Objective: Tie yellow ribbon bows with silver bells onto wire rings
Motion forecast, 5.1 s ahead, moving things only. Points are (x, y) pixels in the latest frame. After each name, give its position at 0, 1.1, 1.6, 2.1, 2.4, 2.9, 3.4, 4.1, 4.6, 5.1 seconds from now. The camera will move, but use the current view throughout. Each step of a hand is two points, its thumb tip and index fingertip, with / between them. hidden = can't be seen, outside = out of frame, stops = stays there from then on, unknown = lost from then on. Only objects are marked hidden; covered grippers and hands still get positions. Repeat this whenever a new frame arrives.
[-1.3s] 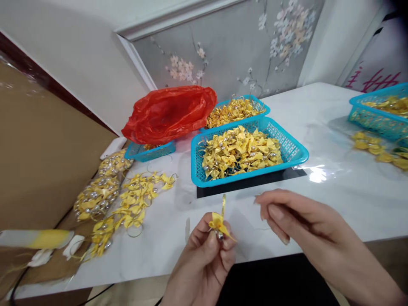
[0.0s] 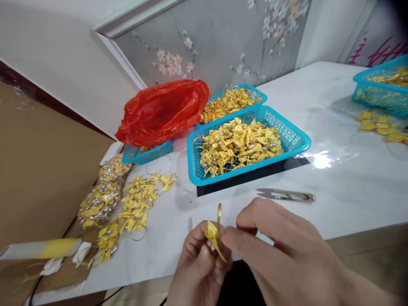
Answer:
yellow ribbon bow with silver bell and ring: (213, 235) (231, 247) (234, 236) (234, 233) (235, 233) (236, 234) (239, 230) (245, 239) (235, 228) (227, 225)
left hand: (209, 244)/(215, 234) (241, 264)/(228, 243) (223, 232)/(233, 231) (224, 228)/(233, 228) (227, 226)/(236, 230) (227, 230)/(237, 230) (229, 232)/(236, 228) (246, 248)/(246, 239) (235, 238)/(246, 226) (227, 233)/(229, 221)
right hand: (238, 230)/(225, 247) (242, 238)/(238, 253) (245, 241)/(238, 252) (245, 234)/(234, 245) (248, 233)/(234, 243) (244, 237)/(239, 253) (247, 237)/(244, 254) (255, 229)/(249, 225) (251, 245)/(233, 250) (271, 226)/(267, 235)

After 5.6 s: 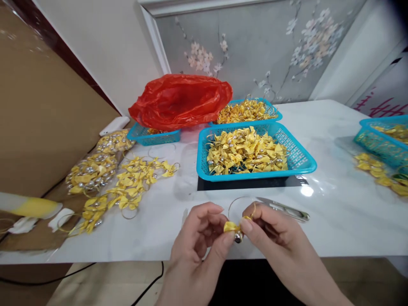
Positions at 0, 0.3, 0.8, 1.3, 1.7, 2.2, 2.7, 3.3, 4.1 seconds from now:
yellow ribbon bow with silver bell and ring: (237, 229) (241, 226) (235, 225) (236, 227) (237, 229) (239, 229) (246, 232) (247, 251) (245, 266)
sewing needle with thread: hidden hidden (246, 232) (245, 231) (245, 231) hidden hidden hidden (260, 206)
left hand: (231, 231)/(221, 216) (230, 231)/(241, 235) (232, 231)/(230, 223) (229, 238)/(235, 229) (230, 238)/(237, 231) (227, 235)/(228, 225) (231, 244)/(248, 248) (240, 245)/(242, 256) (243, 252)/(243, 264)
right hand: (240, 218)/(246, 239) (255, 220)/(246, 216) (260, 232)/(253, 240) (265, 238)/(249, 234) (266, 240)/(249, 232) (257, 240)/(246, 241) (255, 237)/(255, 248) (251, 222)/(244, 225) (263, 195)/(265, 199)

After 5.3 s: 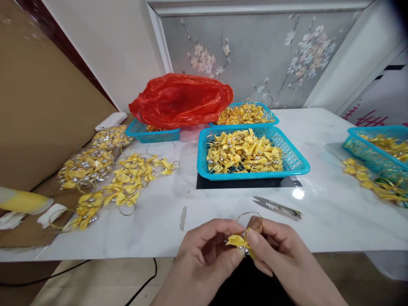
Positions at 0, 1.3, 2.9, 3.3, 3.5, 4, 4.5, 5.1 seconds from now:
yellow ribbon bow with silver bell and ring: (240, 243) (230, 233) (234, 211) (233, 213) (231, 211) (230, 217) stops
left hand: (247, 250)/(247, 237) (216, 218)/(226, 213) (230, 224)/(240, 229) (234, 219)/(234, 225) (237, 220)/(238, 229) (230, 213)/(230, 227) (227, 215)/(229, 226) (228, 216)/(232, 226)
right hand: (244, 228)/(254, 256) (232, 223)/(236, 238) (240, 228)/(229, 248) (224, 248)/(218, 259) (243, 225)/(227, 224) (250, 219)/(233, 218) (246, 220)/(233, 216) (246, 221)/(230, 217)

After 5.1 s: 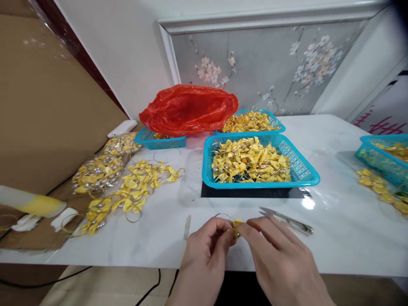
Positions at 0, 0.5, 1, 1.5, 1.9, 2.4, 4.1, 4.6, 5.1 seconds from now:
yellow ribbon bow with silver bell and ring: (237, 227) (235, 220) (237, 225) (237, 221) (236, 224) (236, 228) (237, 223) (244, 236) (244, 235)
sewing needle with thread: hidden hidden (257, 217) hidden hidden hidden hidden hidden (249, 281)
left hand: (234, 227)/(238, 238) (235, 225)/(244, 229) (232, 222)/(231, 234) (228, 218)/(229, 227) (239, 225)/(226, 230) (239, 223)/(224, 234) (235, 237)/(247, 242) (239, 240)/(245, 259) (238, 233)/(240, 247)
right hand: (252, 234)/(236, 229) (250, 232)/(235, 229) (265, 208)/(260, 222) (260, 232)/(235, 232) (246, 243)/(232, 243) (259, 225)/(250, 200) unknown

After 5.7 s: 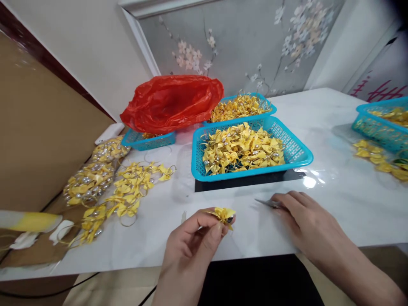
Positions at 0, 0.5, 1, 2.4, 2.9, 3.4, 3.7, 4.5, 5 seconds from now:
yellow ribbon bow with silver bell and ring: (224, 217) (224, 217) (231, 220) (170, 259) (83, 268) (138, 261) (158, 267) (169, 256) (167, 254)
metal thread snips: (273, 204) (242, 229) (241, 226) hidden hidden (269, 230) stops
sewing needle with thread: (241, 250) (243, 232) hidden hidden hidden hidden hidden hidden hidden
left hand: (225, 222)/(225, 232) (225, 228)/(228, 237) (230, 228)/(231, 242) (158, 268)/(164, 279) (65, 274)/(51, 260) (120, 275)/(116, 254) (148, 272)/(153, 260) (147, 256)/(148, 269) (148, 250)/(151, 261)
right hand: (279, 205)/(272, 203) (248, 227)/(256, 259) (243, 228)/(247, 254) unknown

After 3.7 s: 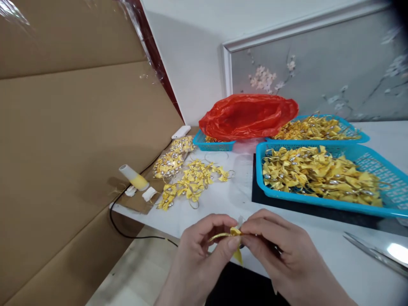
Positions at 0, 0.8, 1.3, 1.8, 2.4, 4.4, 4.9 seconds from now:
yellow ribbon bow with silver bell and ring: (235, 238) (246, 232) (245, 229) (249, 238) (254, 237) (187, 197) (187, 197)
left hand: (239, 235)/(238, 229) (232, 224)/(237, 233) (233, 220)/(237, 229) unknown
right hand: (245, 232)/(237, 241) (253, 232)/(253, 234) (259, 251)/(244, 242) (253, 245)/(245, 237) (259, 242)/(252, 225) (253, 235)/(248, 227) unknown

